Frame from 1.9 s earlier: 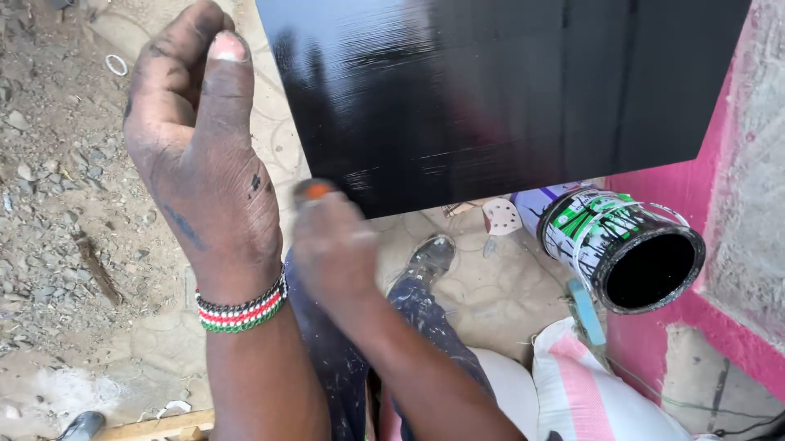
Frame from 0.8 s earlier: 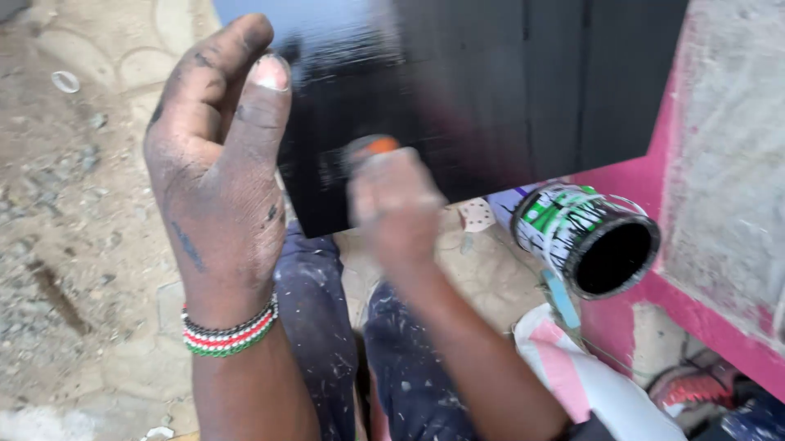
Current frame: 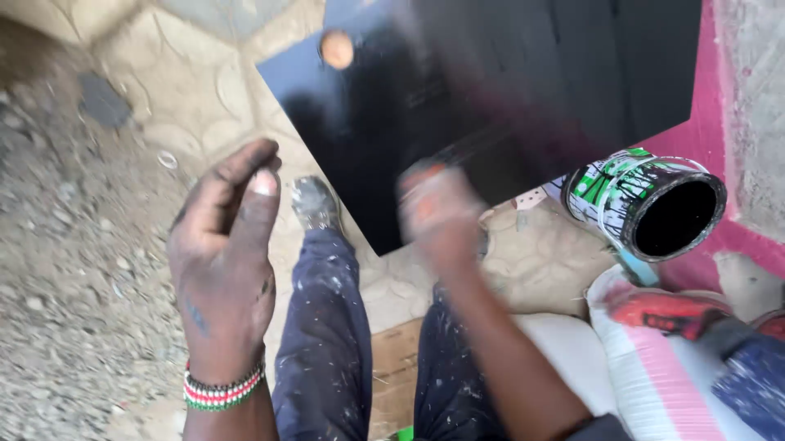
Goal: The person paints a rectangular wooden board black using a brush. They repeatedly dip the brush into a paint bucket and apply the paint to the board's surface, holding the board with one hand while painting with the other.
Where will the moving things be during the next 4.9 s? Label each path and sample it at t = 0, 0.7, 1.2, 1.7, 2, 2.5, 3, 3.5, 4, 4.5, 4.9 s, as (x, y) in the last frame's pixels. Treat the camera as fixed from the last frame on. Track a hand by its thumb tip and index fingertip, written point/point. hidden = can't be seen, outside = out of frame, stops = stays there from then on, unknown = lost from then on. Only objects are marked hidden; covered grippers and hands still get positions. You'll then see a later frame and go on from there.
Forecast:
paint brush with orange handle: (426, 178) (621, 237) (595, 212) (614, 220) (621, 220) (659, 213) (636, 225) (634, 224) (595, 169) (551, 102) (552, 94)
left hand: (264, 174)/(269, 150) (547, 244)/(537, 225) (636, 236)/(620, 207) (632, 239)/(614, 212) (633, 210)/(614, 188) (610, 213)/(599, 194) (613, 213)/(596, 193) (618, 217)/(605, 197) (531, 200)/(541, 209) (358, 188)/(362, 168) (400, 183)/(404, 164)
right hand: (424, 192)/(415, 183) (626, 230)/(634, 226) (610, 205)/(610, 200) (621, 207)/(615, 203) (631, 210)/(624, 198) (666, 201)/(659, 209) (649, 208)/(638, 208) (636, 203)/(627, 204) (616, 154)/(596, 133) (522, 117)/(532, 115) (538, 126)/(541, 136)

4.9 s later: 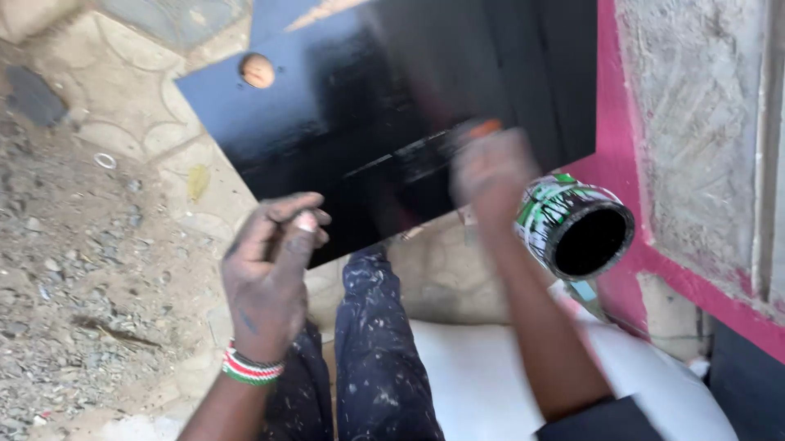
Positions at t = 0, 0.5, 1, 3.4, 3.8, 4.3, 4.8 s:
paint brush with orange handle: (480, 132) (418, 166) (588, 106) (222, 184) (550, 53) (598, 243) (529, 236)
left hand: (307, 220)/(313, 202) (236, 220)/(243, 206) (268, 232)/(275, 213) (191, 250)/(221, 223) (374, 212)/(394, 201) (537, 247)/(531, 241) (534, 272)/(526, 259)
right hand: (467, 160)/(470, 169) (414, 170)/(413, 177) (586, 105)/(581, 98) (272, 206)/(280, 211) (550, 61)/(546, 52) (602, 233)/(597, 232) (541, 225)/(542, 217)

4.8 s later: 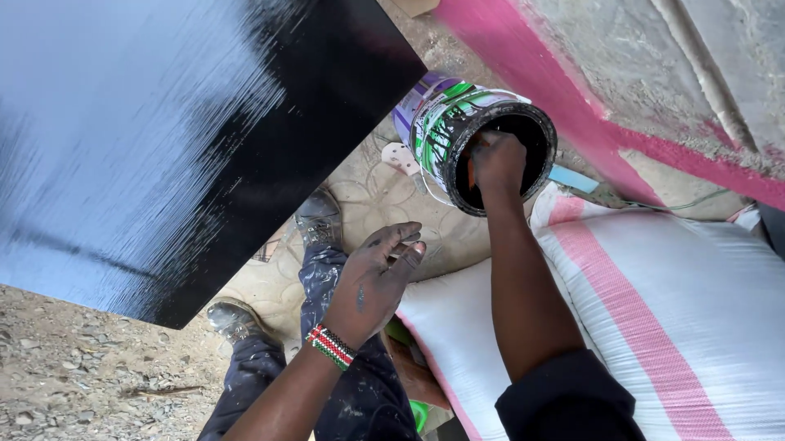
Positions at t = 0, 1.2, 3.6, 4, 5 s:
paint brush with orange handle: (476, 162) (488, 180) outside outside (145, 25)
left hand: (422, 243)/(421, 223) (438, 203)/(433, 173) outside outside outside
right hand: (482, 144)/(484, 132) (487, 157)/(481, 159) (215, 10)/(220, 15) (181, 4)/(196, 19) (155, 45)/(145, 50)

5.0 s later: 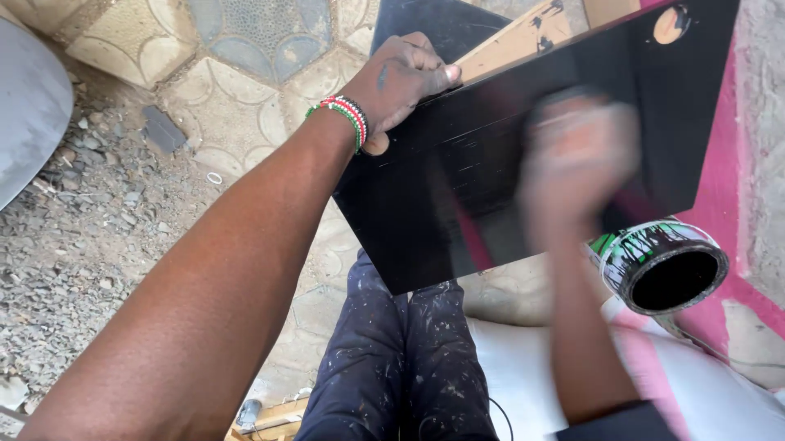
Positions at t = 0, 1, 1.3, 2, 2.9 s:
paint brush with orange handle: (569, 113) (456, 102) outside (329, 229) (412, 82)
left hand: (461, 73)/(442, 98) (450, 35)/(444, 89) (444, 45)/(441, 96) (455, 16)/(455, 92) (164, 222)/(242, 200)
right hand: (560, 124)/(556, 125) (470, 116)/(465, 142) outside (323, 225)/(327, 223) (402, 97)/(397, 93)

